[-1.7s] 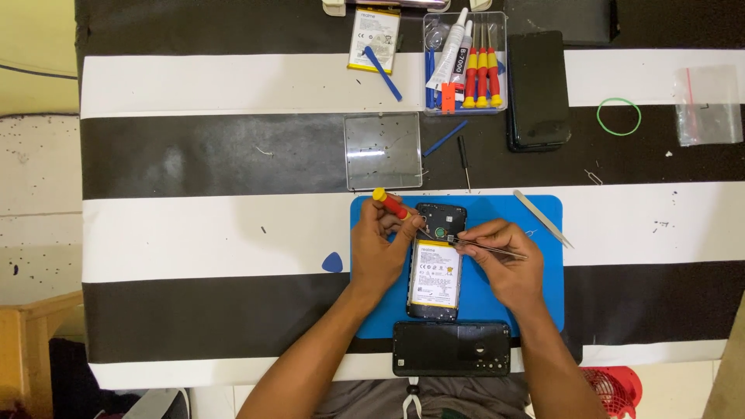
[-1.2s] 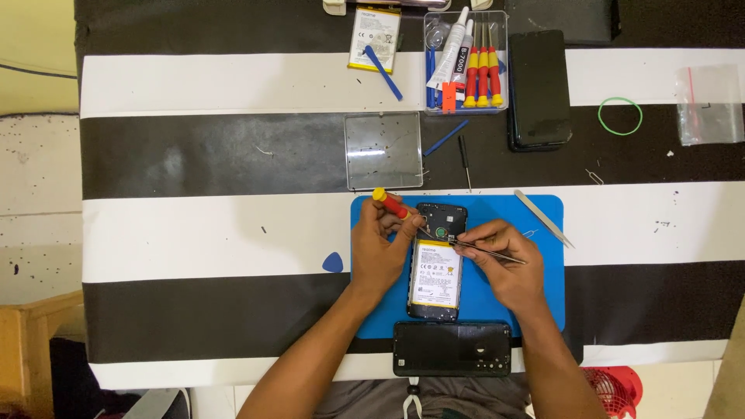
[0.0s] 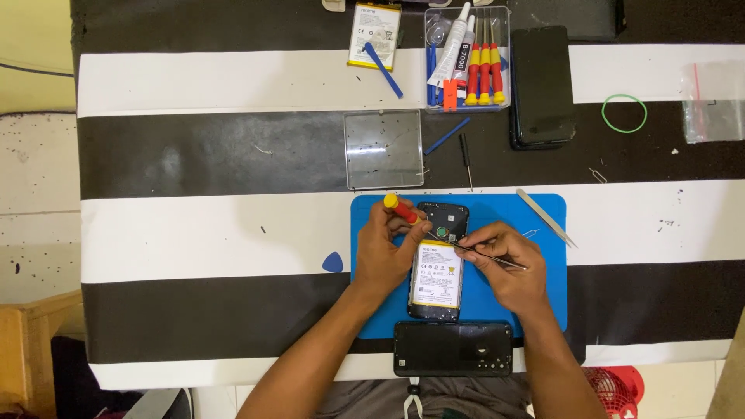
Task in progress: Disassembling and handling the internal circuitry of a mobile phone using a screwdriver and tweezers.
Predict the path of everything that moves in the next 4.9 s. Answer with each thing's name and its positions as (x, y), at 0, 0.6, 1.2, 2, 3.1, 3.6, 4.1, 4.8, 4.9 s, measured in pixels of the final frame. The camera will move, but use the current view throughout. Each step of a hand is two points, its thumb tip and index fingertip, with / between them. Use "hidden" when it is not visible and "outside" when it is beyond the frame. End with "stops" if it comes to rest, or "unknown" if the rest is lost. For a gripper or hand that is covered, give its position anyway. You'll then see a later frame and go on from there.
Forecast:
red and yellow screwdriver: (409, 215) (412, 218) (416, 219) (456, 232) (466, 228) (456, 235) (463, 223) stops
left hand: (427, 226)/(408, 208) (428, 229)/(411, 211) (432, 231)/(417, 212) (390, 208)/(406, 193) (360, 183)/(372, 174) (358, 183)/(371, 173) (360, 182)/(372, 173) (437, 239)/(442, 207) (447, 242)/(446, 203)
right hand: (467, 252)/(477, 258) (467, 250)/(478, 259) (473, 251)/(485, 256) (473, 227)/(451, 220) (453, 239)/(460, 208) (450, 238)/(442, 216) (444, 242)/(458, 201) (443, 235)/(443, 203) (440, 230)/(463, 194)

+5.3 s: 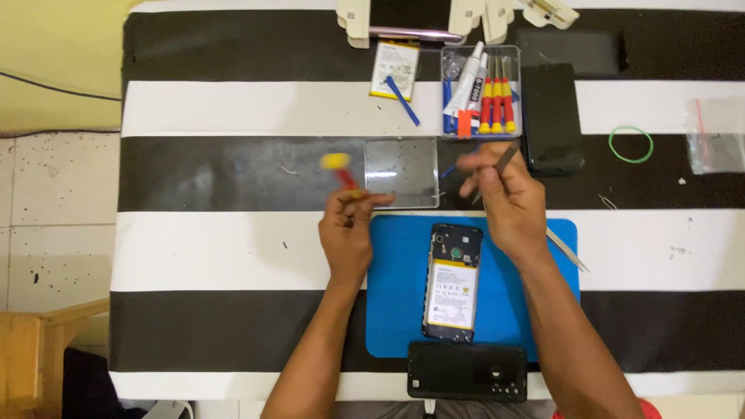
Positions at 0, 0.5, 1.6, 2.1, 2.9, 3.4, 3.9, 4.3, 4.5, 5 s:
red and yellow screwdriver: (348, 182) (331, 181) (332, 181) (336, 181) (345, 186) (344, 184) (346, 183) (346, 183) (345, 184) (406, 220)
metal tweezers: (497, 171) (520, 176) (443, 184) (440, 179) (482, 185) (472, 172) (466, 162) (468, 163) (479, 165) (524, 217)
left hand: (365, 197)/(368, 195) (352, 186)/(362, 186) (360, 182)/(342, 170) (362, 183)/(344, 170) (374, 188)/(344, 167) (370, 186)/(350, 172) (372, 185)/(351, 171) (374, 185)/(352, 171) (374, 187)/(354, 173) (429, 228)/(427, 216)
right hand: (492, 165)/(465, 156) (508, 167)/(491, 190) (428, 178)/(423, 172) (427, 177)/(421, 173) (471, 185)/(465, 185) (455, 168)/(448, 168) (450, 162)/(445, 163) (452, 162)/(447, 162) (462, 168)/(456, 165) (507, 215)/(502, 214)

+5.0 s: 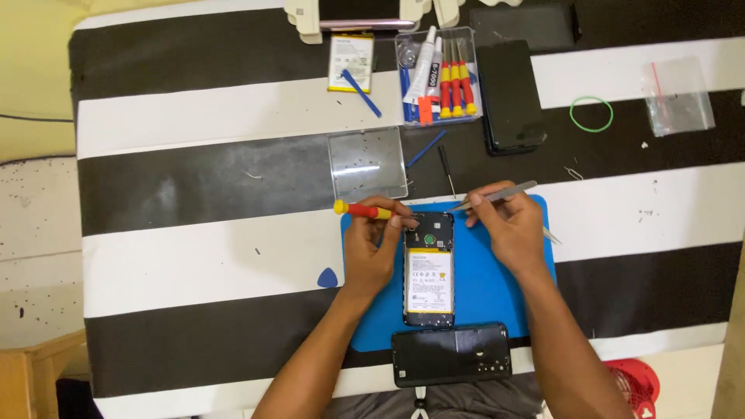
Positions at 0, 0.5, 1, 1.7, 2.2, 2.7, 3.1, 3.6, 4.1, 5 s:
red and yellow screwdriver: (374, 213) (392, 218) (397, 220) (394, 217) (399, 220) (405, 223) (406, 224) (416, 223) (455, 213) (454, 210)
metal tweezers: (492, 197) (478, 201) (478, 201) (480, 213) (476, 218) (476, 215) (477, 214) (482, 234) (463, 244) hidden
left hand: (396, 218)/(394, 206) (412, 222)/(410, 215) (418, 227)/(415, 218) (414, 224)/(411, 214) (419, 226)/(416, 216) (424, 228)/(423, 218) (425, 229)/(424, 219) (429, 228)/(430, 218) (413, 226)/(420, 195) (398, 214)/(407, 195)
right hand: (476, 196)/(471, 196) (462, 204)/(460, 202) (461, 205)/(460, 203) (457, 214)/(455, 214) (455, 214)/(451, 217) (455, 214)/(452, 216) (456, 214)/(453, 215) (452, 226)/(450, 211) (465, 234)/(439, 211) (449, 213)/(453, 190)

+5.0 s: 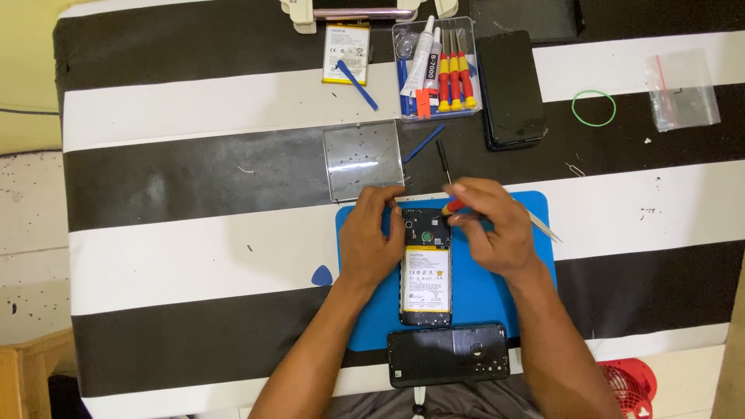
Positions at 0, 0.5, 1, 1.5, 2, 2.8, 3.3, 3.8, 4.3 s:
red and yellow screwdriver: (453, 207) (452, 210) (457, 203) (463, 200) (450, 209) (460, 202) (394, 201) (288, 181) (297, 178)
metal tweezers: hidden hidden hidden hidden hidden hidden hidden (430, 155) (390, 159)
left hand: (395, 211)/(404, 191) (395, 211)/(404, 191) (394, 208)/(402, 190) (393, 206)/(398, 188) (392, 206)/(398, 187) (404, 214)/(409, 193) (409, 219)/(404, 199) (300, 177)/(312, 170) (311, 176)/(321, 170)
right hand: (447, 210)/(451, 186) (454, 209)/(454, 192) (447, 214)/(461, 180) (457, 206)/(473, 177) (442, 214)/(443, 189) (452, 208)/(467, 175) (392, 204)/(387, 173) (416, 162)/(415, 171) (379, 156)/(376, 152)

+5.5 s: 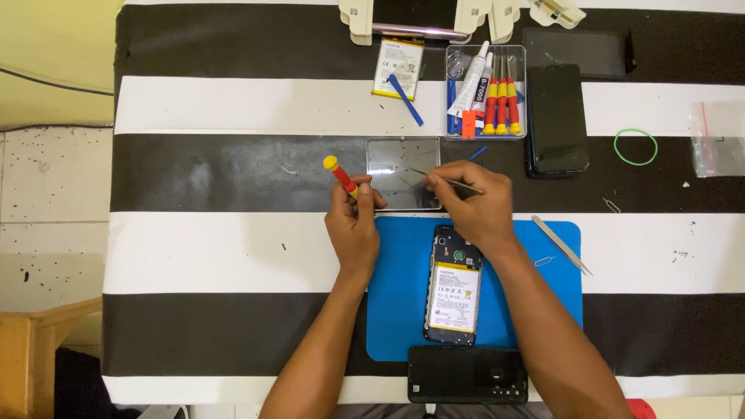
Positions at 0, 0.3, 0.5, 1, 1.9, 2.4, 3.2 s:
right hand: (430, 176)/(429, 173) (426, 173)/(420, 168) (427, 177)/(423, 175) (427, 173)/(424, 170) (432, 171)/(429, 165) (437, 169)/(436, 161) (431, 194)/(433, 192)

